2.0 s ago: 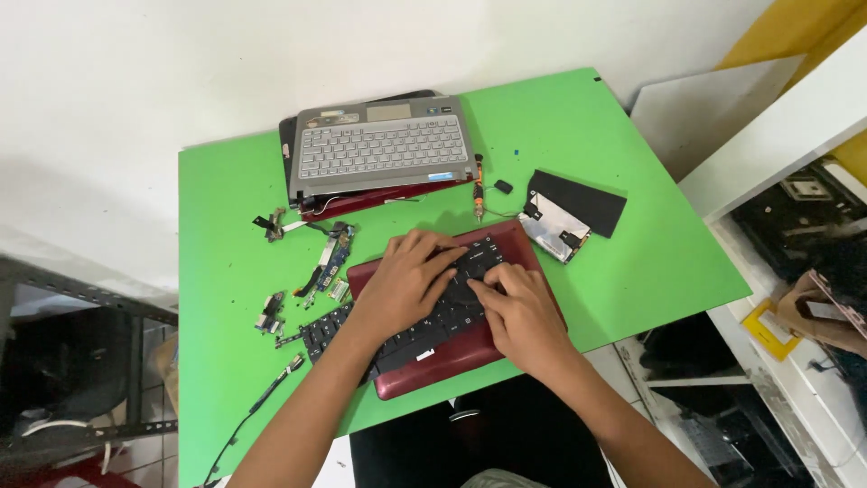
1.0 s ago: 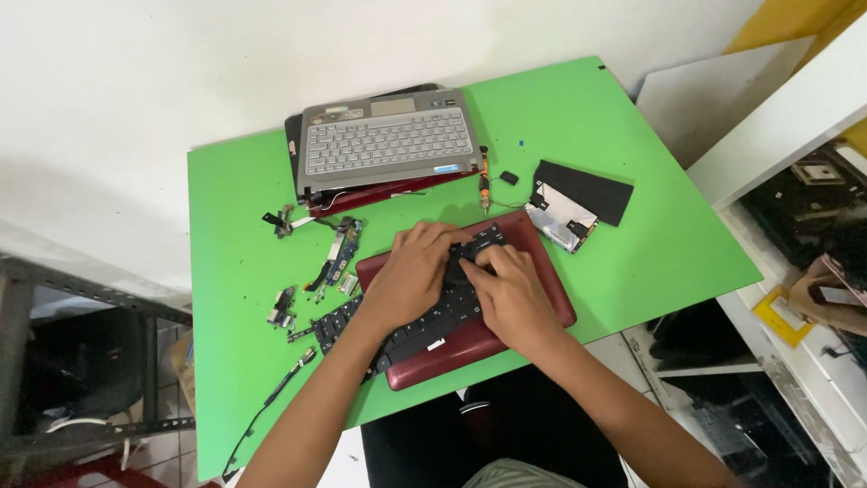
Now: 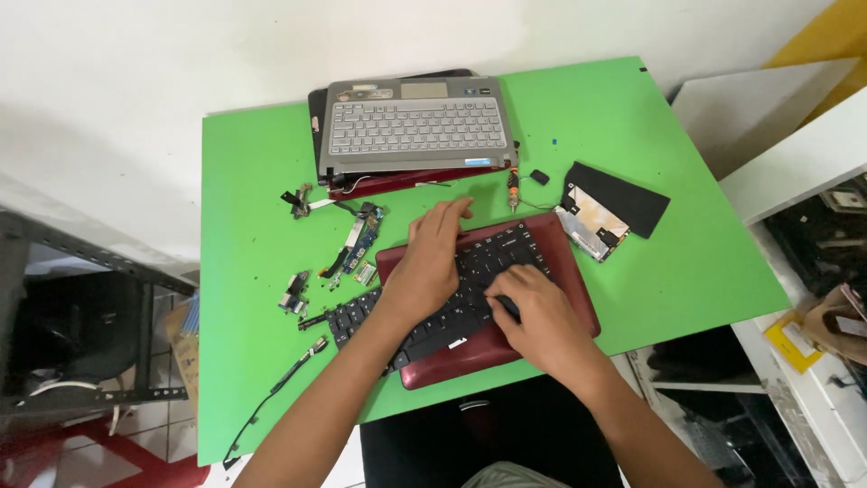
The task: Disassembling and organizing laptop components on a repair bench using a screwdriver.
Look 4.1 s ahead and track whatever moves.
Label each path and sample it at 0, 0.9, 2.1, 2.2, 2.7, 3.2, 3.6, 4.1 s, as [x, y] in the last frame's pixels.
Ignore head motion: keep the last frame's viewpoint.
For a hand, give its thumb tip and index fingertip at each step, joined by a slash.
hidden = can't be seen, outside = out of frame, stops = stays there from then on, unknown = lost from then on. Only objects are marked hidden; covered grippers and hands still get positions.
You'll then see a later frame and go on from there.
small black cleaning pad: [507, 306] [494, 287] [504, 296] [486, 279] [507, 282] [491, 283] [508, 312] [516, 313]
left hand: [440, 252]/[471, 201] [452, 221]/[466, 188] [456, 278]/[457, 234] stops
right hand: [494, 302]/[494, 304] [475, 280]/[471, 276] [489, 286]/[487, 287] [474, 267]/[473, 269] [495, 271]/[491, 276] [477, 269]/[479, 273] [495, 307]/[497, 311] [499, 311]/[501, 316]

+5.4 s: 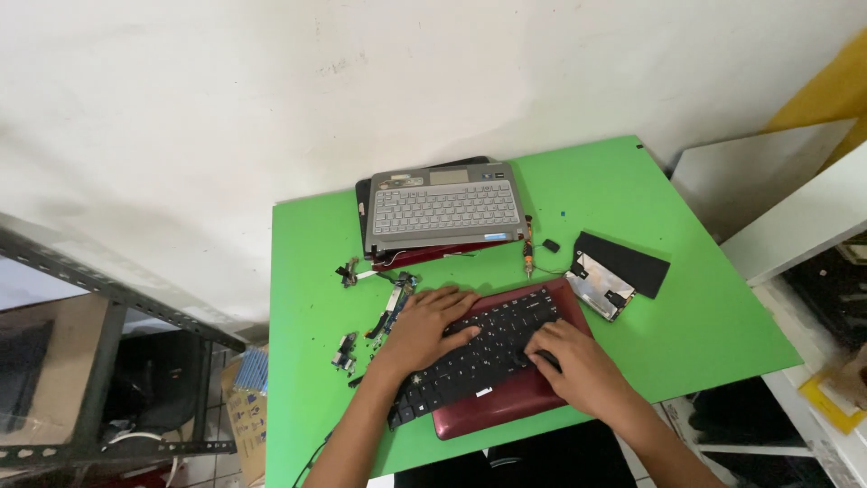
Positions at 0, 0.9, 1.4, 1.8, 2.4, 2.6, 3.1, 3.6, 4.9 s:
black laptop keyboard: [474, 354] [477, 351] [480, 351] [476, 353] [477, 356] [478, 355] [480, 354] [500, 347] [518, 339]
small black cleaning pad: [547, 361] [502, 341] [502, 342] [545, 359] [541, 367] [509, 355] [531, 345] [521, 360] [504, 361]
left hand: [479, 331]/[479, 294] [477, 328]/[478, 294] [480, 326]/[479, 295] [479, 330]/[479, 294] [482, 333]/[480, 296] [482, 332]/[481, 296] [485, 330]/[480, 296] [485, 376]/[477, 318] [475, 398]/[465, 337]
right hand: [532, 357]/[532, 360] [489, 332]/[490, 334] [492, 336]/[489, 339] [529, 357]/[528, 359] [528, 365]/[527, 368] [496, 351]/[492, 346] [520, 339]/[518, 341] [509, 356]/[506, 355] [488, 360]/[481, 353]

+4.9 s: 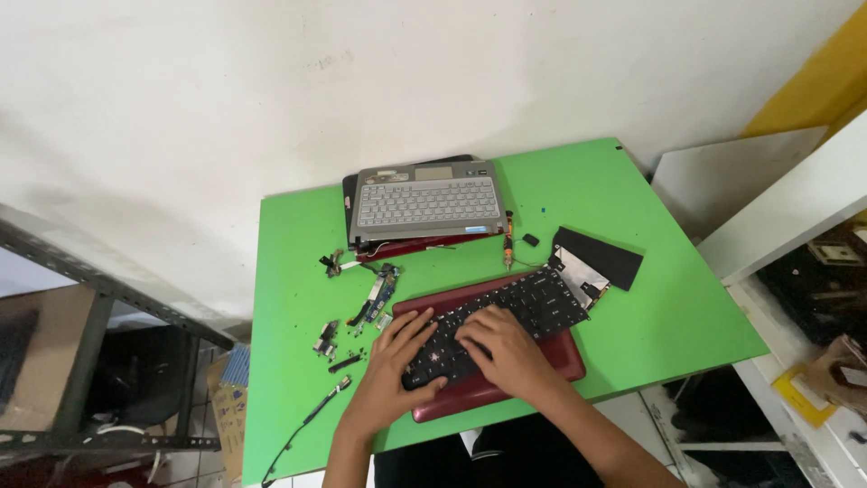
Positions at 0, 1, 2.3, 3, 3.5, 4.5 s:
small black cleaning pad: [478, 348] [482, 333] [434, 351] [456, 370] [456, 378] [515, 357]
left hand: [447, 381]/[439, 322] [447, 380]/[431, 330] [449, 392]/[427, 329] [445, 394]/[425, 330] [449, 398]/[426, 332] [446, 405]/[428, 329]
right hand: [462, 346]/[456, 340] [474, 332]/[466, 320] [425, 347]/[423, 337] [443, 371]/[441, 362] [443, 379]/[441, 369] [504, 353]/[504, 348]

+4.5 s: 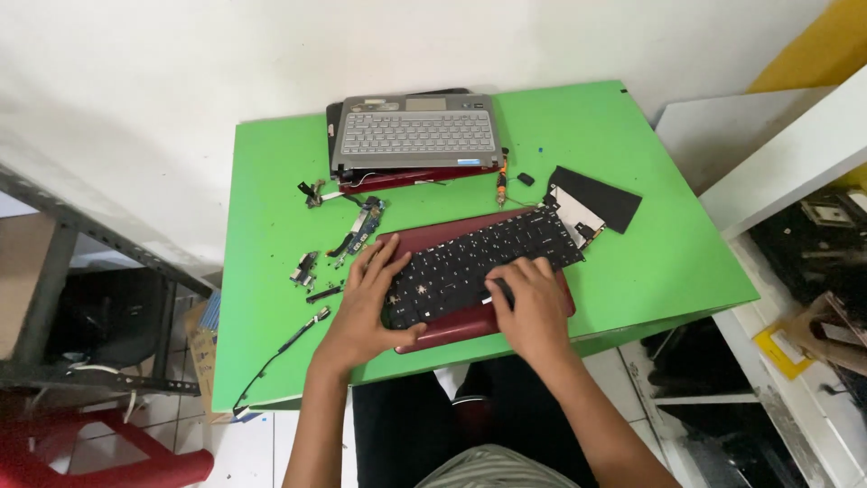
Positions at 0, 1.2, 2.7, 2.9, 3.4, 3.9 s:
small black cleaning pad: [503, 291] [493, 291] [434, 329] [420, 322] hidden hidden
left hand: [428, 334]/[413, 257] [433, 340]/[410, 258] [403, 287]/[406, 252] stops
right hand: [491, 287]/[491, 282] [482, 286]/[481, 282] [417, 326]/[413, 320] [405, 317]/[401, 310] [399, 336]/[394, 330] [400, 329]/[401, 325]

